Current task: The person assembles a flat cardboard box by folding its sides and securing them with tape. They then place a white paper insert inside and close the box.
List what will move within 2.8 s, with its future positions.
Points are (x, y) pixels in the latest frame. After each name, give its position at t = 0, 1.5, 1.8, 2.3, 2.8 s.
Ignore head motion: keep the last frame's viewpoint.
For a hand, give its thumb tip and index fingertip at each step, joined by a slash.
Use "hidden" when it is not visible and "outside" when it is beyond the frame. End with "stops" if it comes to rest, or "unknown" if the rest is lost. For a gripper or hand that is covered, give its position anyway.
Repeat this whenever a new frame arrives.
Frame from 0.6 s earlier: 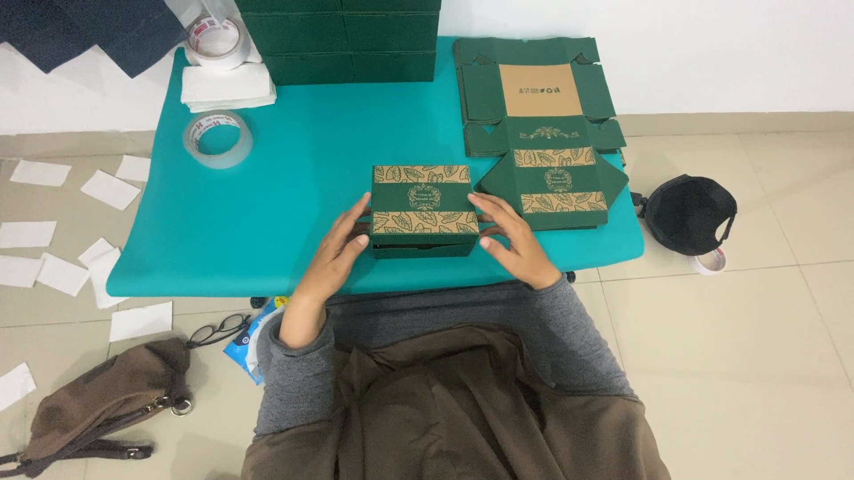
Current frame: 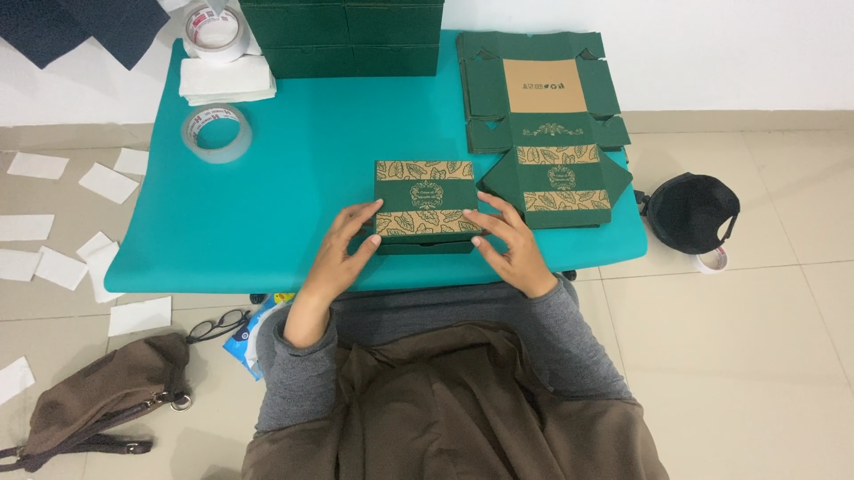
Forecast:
left hand: (379, 234)/(384, 201) (403, 249)/(408, 219) (410, 250)/(418, 224) stops
right hand: (474, 235)/(462, 211) (470, 247)/(478, 237) (471, 248)/(478, 240) (469, 247)/(478, 226) (454, 251)/(446, 228)

